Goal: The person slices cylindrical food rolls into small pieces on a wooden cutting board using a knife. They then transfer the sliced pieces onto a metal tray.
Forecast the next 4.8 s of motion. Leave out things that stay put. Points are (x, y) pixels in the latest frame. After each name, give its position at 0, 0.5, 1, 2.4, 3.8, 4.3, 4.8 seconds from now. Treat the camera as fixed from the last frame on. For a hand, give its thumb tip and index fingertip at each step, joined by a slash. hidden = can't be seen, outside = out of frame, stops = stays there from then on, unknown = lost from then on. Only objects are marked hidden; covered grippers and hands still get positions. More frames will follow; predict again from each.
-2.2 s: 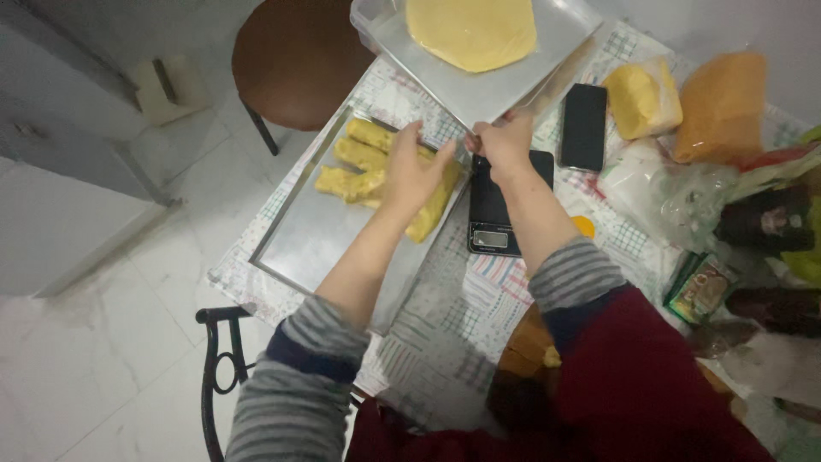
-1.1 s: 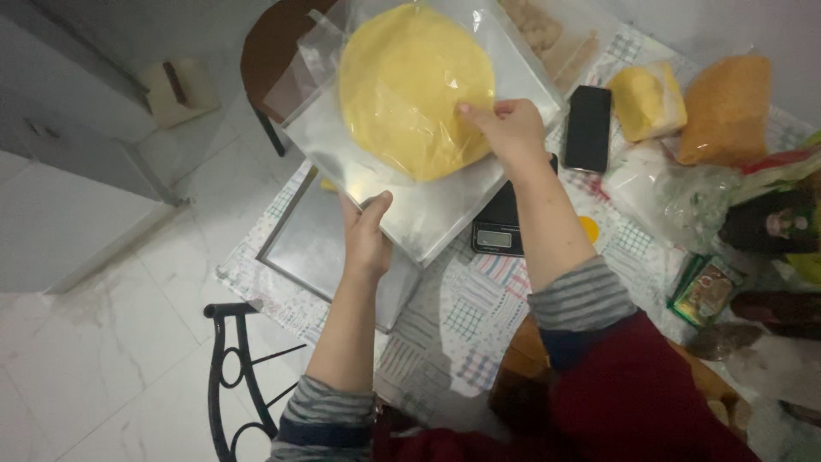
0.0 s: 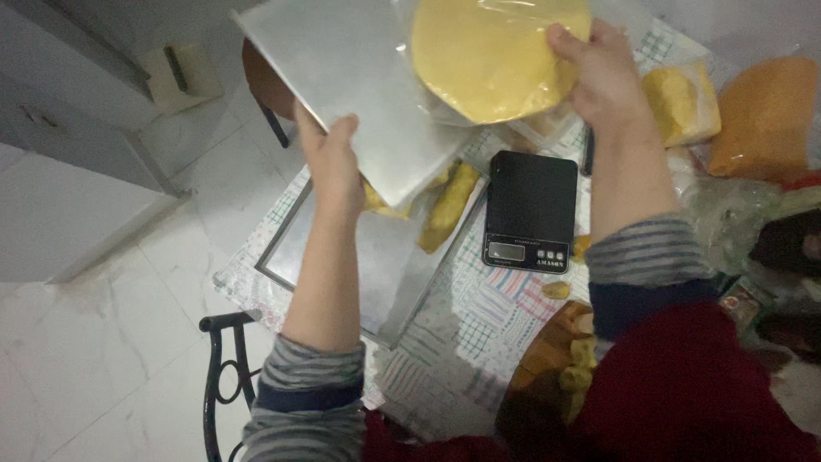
rectangular metal tray: (366, 83) (193, 117) (333, 274) outside outside outside outside
round yellow wrappers in plastic: (498, 54) (533, 77) hidden hidden hidden hidden hidden
small bunch of roll slices: hidden hidden (705, 450) (705, 450) (705, 450) (677, 445) outside
left hand: (352, 122)/(310, 83) (153, 183)/(65, 139) (174, 319)/(161, 295) (343, 455)/(370, 409) (362, 450)/(382, 404) (349, 452)/(370, 400) outside/(369, 401)
right hand: (556, 31)/(554, 20) (588, 83)/(621, 81) outside outside outside outside/(709, 451) outside

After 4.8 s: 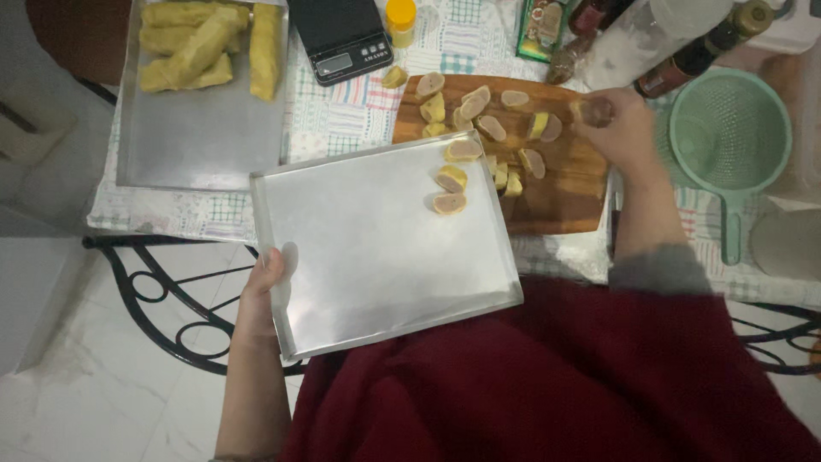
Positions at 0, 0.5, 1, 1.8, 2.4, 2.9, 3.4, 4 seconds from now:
rectangular metal tray: (385, 244) (378, 236) (367, 237) (363, 240) (340, 247) (333, 239) (339, 251) (326, 244)
small bunch of roll slices: (453, 178) (441, 163) (424, 163) (421, 165) (384, 162) (376, 152) (373, 154) (370, 156)
small bunch of roll slices: (593, 113) (461, 224) (449, 217) (431, 213) (419, 211) (413, 199) (422, 213) (408, 205)
small bunch of roll slices: (545, 127) (545, 127) (539, 123) (386, 238) (367, 231) (362, 221) (365, 231) (355, 229)
small bunch of roll slices: hidden hidden hidden hidden (493, 103) (436, 112) (330, 195) (317, 195)
left hand: (276, 250)/(301, 229) (272, 251)/(288, 232) (259, 256)/(278, 238) (260, 265)/(283, 242) (234, 284)/(257, 262) (230, 279)/(252, 251) (235, 284)/(250, 259) (223, 291)/(239, 273)
right hand: (570, 128)/(583, 100) (474, 235)/(456, 201) (532, 122)/(543, 113) (388, 260)/(371, 240) (486, 118)/(494, 94) (440, 133)/(442, 98) (357, 174)/(337, 150) (479, 102)/(465, 92)

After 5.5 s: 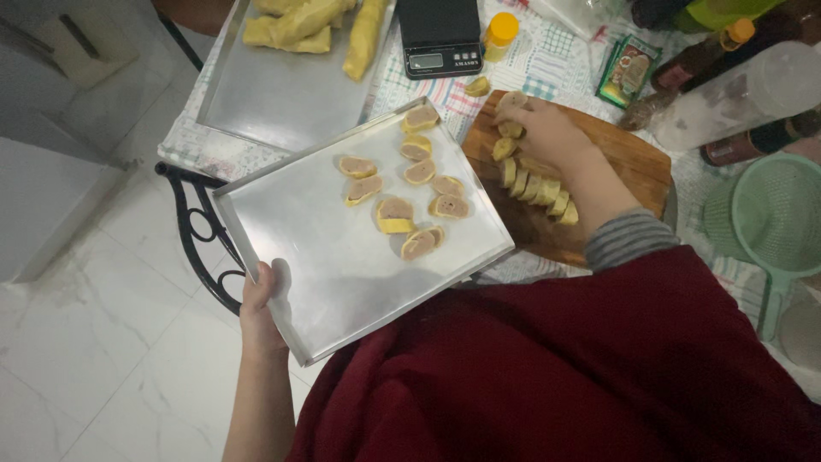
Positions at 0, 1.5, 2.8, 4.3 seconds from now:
rectangular metal tray: (363, 228) (356, 220) (362, 221) (358, 206)
small bunch of roll slices: (416, 148) (402, 134) hidden (416, 129)
small bunch of roll slices: (448, 199) (438, 181) hidden hidden
small bunch of roll slices: (361, 178) (349, 172) (361, 174) (357, 161)
left hand: (263, 258)/(281, 252) (261, 264)/(268, 246) (267, 260)/(280, 257) (258, 246)/(275, 228)
right hand: (521, 143)/(499, 121) (497, 147)/(493, 96) (418, 218)/(394, 192) (562, 192)/(573, 146)

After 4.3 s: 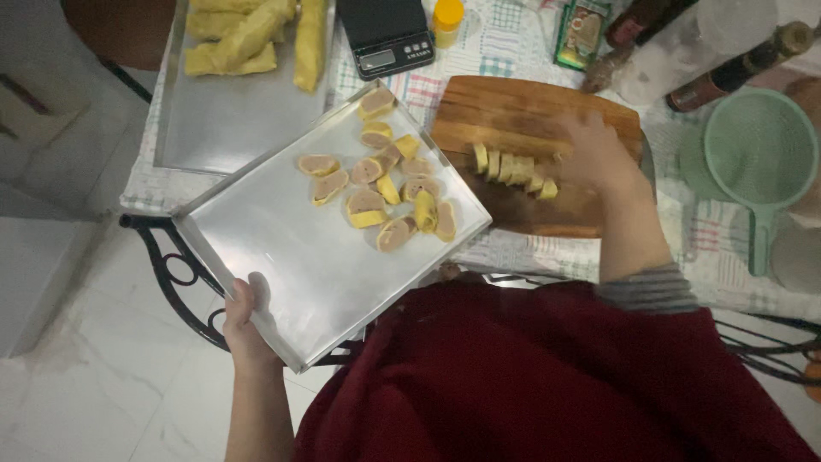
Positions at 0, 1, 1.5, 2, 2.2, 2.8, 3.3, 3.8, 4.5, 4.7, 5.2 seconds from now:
rectangular metal tray: (333, 221) (355, 233) (339, 233) (335, 235) (340, 238) (344, 253) (321, 241) (326, 242) (310, 238) (309, 240) (296, 234)
small bunch of roll slices: (376, 133) (409, 151) (387, 148) (386, 148) (390, 151) hidden hidden hidden hidden hidden hidden
small bunch of roll slices: (366, 208) (389, 221) (372, 219) (370, 219) (374, 220) (377, 238) (355, 222) (361, 220) (340, 212) (337, 212) hidden
small bunch of roll slices: (323, 176) (351, 186) (333, 185) (331, 185) (335, 187) (340, 203) (312, 192) (322, 190) (292, 189) (289, 193) (291, 179)
small bunch of roll slices: (396, 232) (414, 249) (399, 245) (398, 247) (402, 247) (406, 264) (388, 246) (382, 240) (373, 231) (370, 230) hidden
small bunch of roll slices: (486, 160) (486, 160) (486, 160) (486, 160) (486, 160) (486, 160) (486, 160) (486, 160) (482, 148) (471, 133) (303, 240)
left hand: (237, 280)/(254, 257) (253, 278)/(270, 248) (234, 282)/(254, 260) (233, 287)/(256, 258) (239, 284)/(257, 259) (241, 301)/(262, 276) (231, 302)/(245, 292) (239, 297)/(256, 282) (232, 310)/(242, 295) (233, 308)/(242, 296) (220, 282)/(238, 263)
right hand: (533, 170)/(536, 121) (483, 216)/(483, 183) (519, 185)/(528, 142) (525, 184)/(537, 155) (511, 162)/(526, 122) (433, 149)/(428, 121) (504, 176)/(512, 141) (388, 254)/(358, 211) (473, 162)/(476, 135) (456, 145)/(459, 110) (319, 253)/(294, 224)

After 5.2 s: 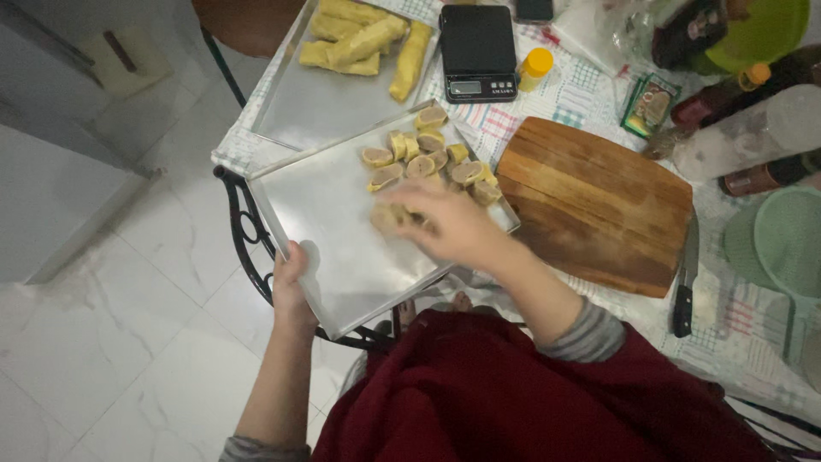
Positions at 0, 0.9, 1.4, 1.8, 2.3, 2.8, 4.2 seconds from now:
rectangular metal tray: (372, 216) (357, 169) (358, 155) (369, 139) stops
yellow food roll: (367, 40) (367, 40) (367, 40) (381, 27) (376, 22) (282, 58) (326, 117)
yellow food roll: (339, 60) (339, 60) (339, 60) (339, 60) (339, 60) (339, 60) (352, 47)
small bunch of roll slices: (389, 218) (356, 178) (362, 153) stops
left hand: (295, 239)/(310, 228) (279, 132)/(287, 143) (299, 104)/(273, 93) (380, 39)/(367, 3) (385, 29)/outside (304, 23)/(273, 25) (332, 73)/(306, 75)
right hand: (401, 232)/(387, 201) (456, 192)/(456, 190) (454, 186)/(449, 191) (485, 137)/(484, 137) (475, 38)/(470, 33) (389, 10)/outside (355, 48)/(345, 20)

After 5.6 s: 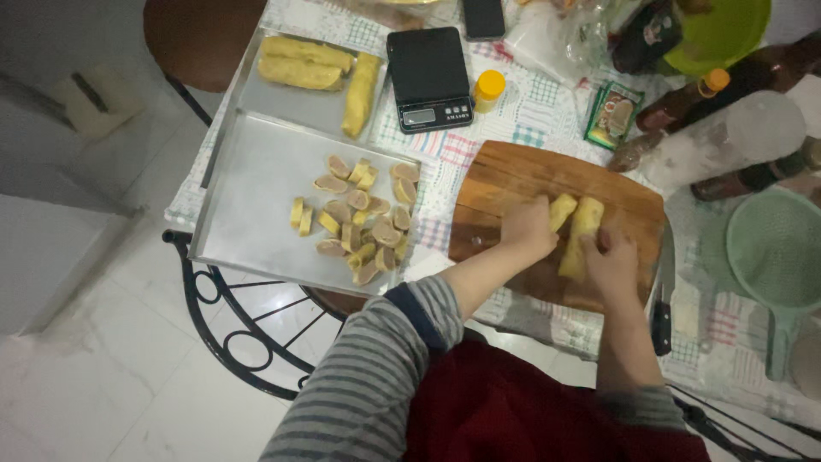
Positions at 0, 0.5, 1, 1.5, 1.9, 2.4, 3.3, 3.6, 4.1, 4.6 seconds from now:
yellow food roll: (554, 216) (526, 231) (526, 231) (526, 231) (526, 231) (526, 231) (526, 231) (526, 231) (551, 227) (532, 222)
yellow food roll: (581, 237) (575, 244) (575, 244) (575, 244) (575, 244) (575, 244) (575, 244) (575, 244) (591, 242) (605, 235)
yellow food roll: (361, 95) (359, 79) (366, 84) (381, 93) (505, 168) (513, 190) (502, 191) stops
black-handled knife: (665, 289) (665, 289) (665, 289) (665, 289) (665, 289) (665, 289) (678, 292) (708, 301) (625, 225) (638, 207)
left hand: (559, 237)/(543, 212) (370, 93)/(340, 82) (378, 98)/(356, 87) (388, 93)/(374, 87) (507, 178)/(493, 163) (501, 213)/(500, 169) (513, 224)/(512, 188) (535, 227)/(535, 190) (562, 256)/(564, 222) (373, 92)/(359, 60)
right hand: (584, 240)/(594, 236) (609, 177)/(626, 155) (594, 158)/(609, 138) (617, 180)/(633, 160) (630, 195)/(648, 179) (674, 316)/(694, 302) (678, 336)/(691, 321) (694, 344)/(702, 341) (584, 264)/(627, 253) (602, 264)/(636, 254)

